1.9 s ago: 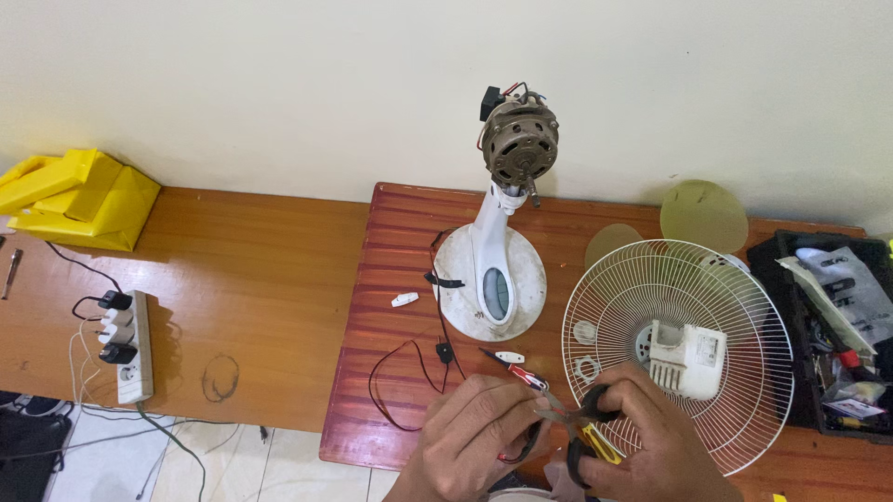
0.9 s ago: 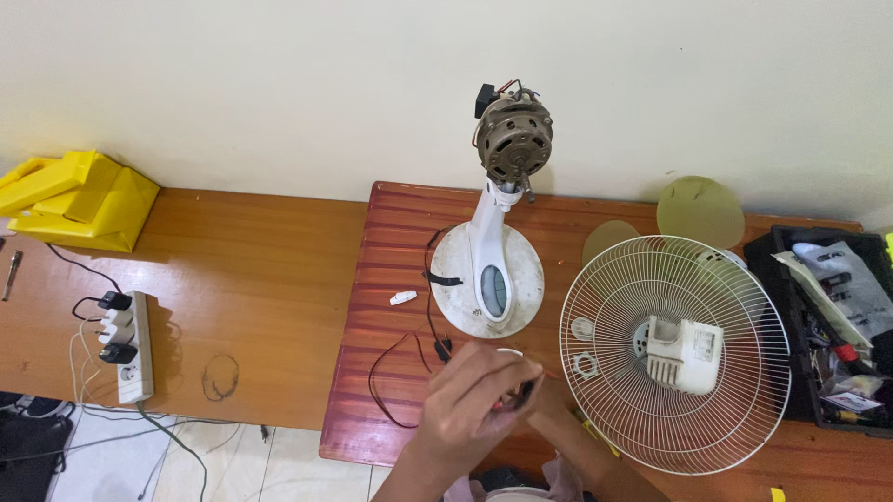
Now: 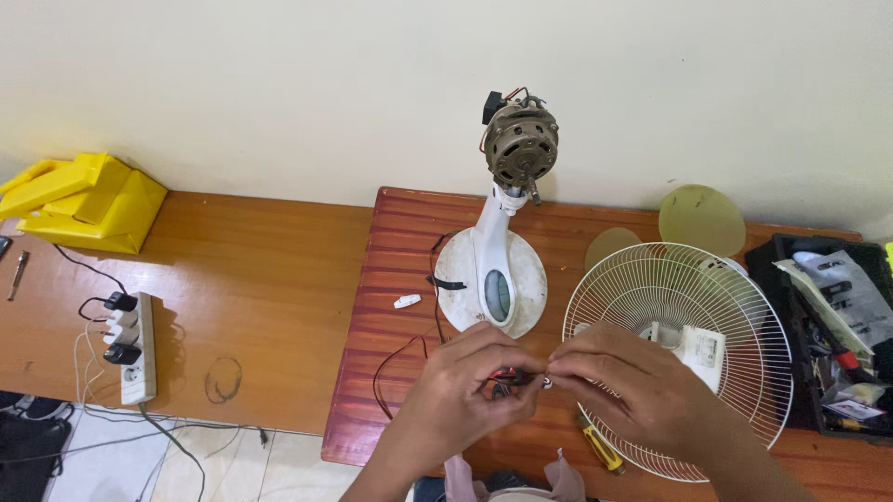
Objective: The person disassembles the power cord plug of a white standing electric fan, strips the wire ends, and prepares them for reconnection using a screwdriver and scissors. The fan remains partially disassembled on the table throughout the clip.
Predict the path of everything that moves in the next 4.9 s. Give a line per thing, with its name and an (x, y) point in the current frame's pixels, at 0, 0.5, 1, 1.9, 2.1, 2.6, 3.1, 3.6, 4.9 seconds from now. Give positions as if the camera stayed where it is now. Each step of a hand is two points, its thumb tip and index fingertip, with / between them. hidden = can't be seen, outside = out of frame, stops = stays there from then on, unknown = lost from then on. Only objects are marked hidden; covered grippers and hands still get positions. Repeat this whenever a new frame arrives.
red and black power cord: (515, 378) (517, 384) (526, 345) (537, 337) (536, 347) (534, 342) (521, 329) stops
left hand: (534, 388)/(537, 363) (540, 389)/(540, 368) (556, 343)/(552, 321) (561, 343)/(563, 315) (563, 347)/(559, 329) (570, 348)/(560, 328) (552, 329)/(545, 316) (559, 334)/(554, 316) (550, 332)/(544, 316)
right hand: (560, 393)/(554, 363) (559, 383)/(562, 362) (568, 351)/(564, 328) (580, 335)/(576, 324) (574, 347)/(571, 339) (580, 337)/(575, 338) (573, 319)/(559, 325) (573, 324)/(562, 324) (571, 322)/(558, 317)

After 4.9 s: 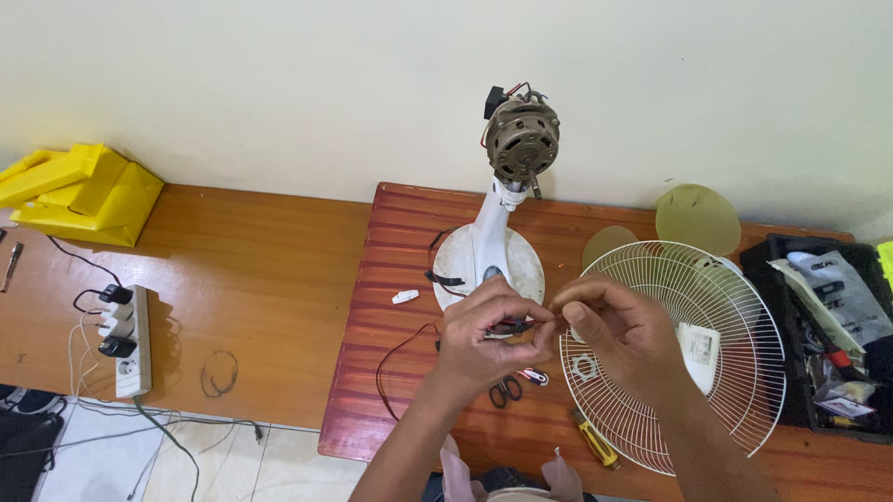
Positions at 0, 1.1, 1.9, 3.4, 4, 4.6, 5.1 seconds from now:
red and black power cord: (519, 325) (553, 332) (553, 364) (509, 351) (525, 338) (488, 364) (536, 342)
left hand: (551, 326)/(545, 310) (588, 329)/(582, 313) (589, 354)/(580, 340) (518, 363)/(529, 338) (511, 345)/(533, 320) (506, 320)/(510, 289) (502, 351)/(516, 339)
right hand: (571, 316)/(558, 311) (600, 320)/(592, 324) (596, 347)/(599, 336) (548, 349)/(555, 325) (578, 329)/(582, 313) (513, 414)/(515, 361) (581, 341)/(559, 315)

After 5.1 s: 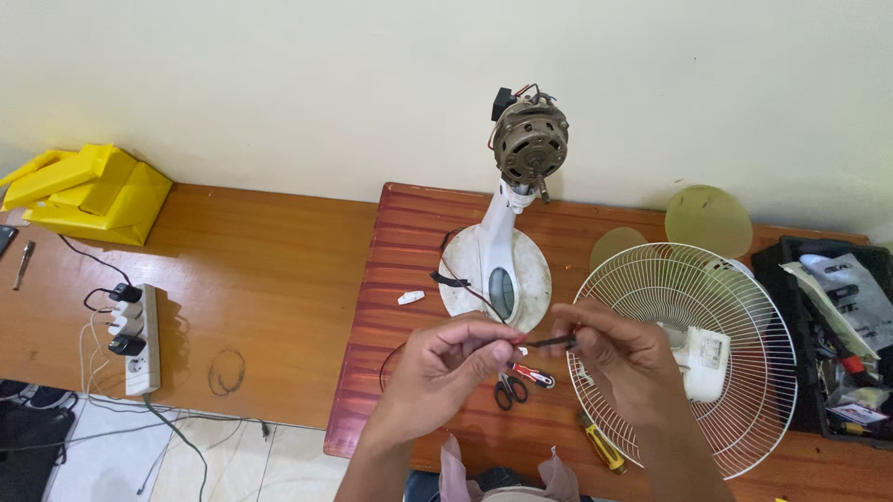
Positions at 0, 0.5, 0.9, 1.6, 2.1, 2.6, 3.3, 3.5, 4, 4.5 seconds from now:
red and black power cord: (539, 342) (537, 352) (539, 362) (543, 357) (541, 360) (547, 356) (537, 351) (537, 357) (525, 359) (544, 362)
left hand: (504, 350)/(518, 338) (512, 348)/(510, 357) (523, 368)/(516, 361) (535, 361)/(538, 358) (531, 361)/(536, 359) (539, 365)/(546, 333) (533, 369)/(529, 352) (535, 379)/(531, 368) (513, 372)/(514, 352) (499, 373)/(510, 348)
right hand: (585, 340)/(562, 314) (555, 348)/(547, 342) (566, 357)/(557, 340) (562, 364)/(554, 347) (556, 371)/(550, 349) (558, 364)/(555, 348) (557, 375)/(539, 351) (558, 381)/(533, 341) (529, 382)/(532, 357) (559, 372)/(549, 361)

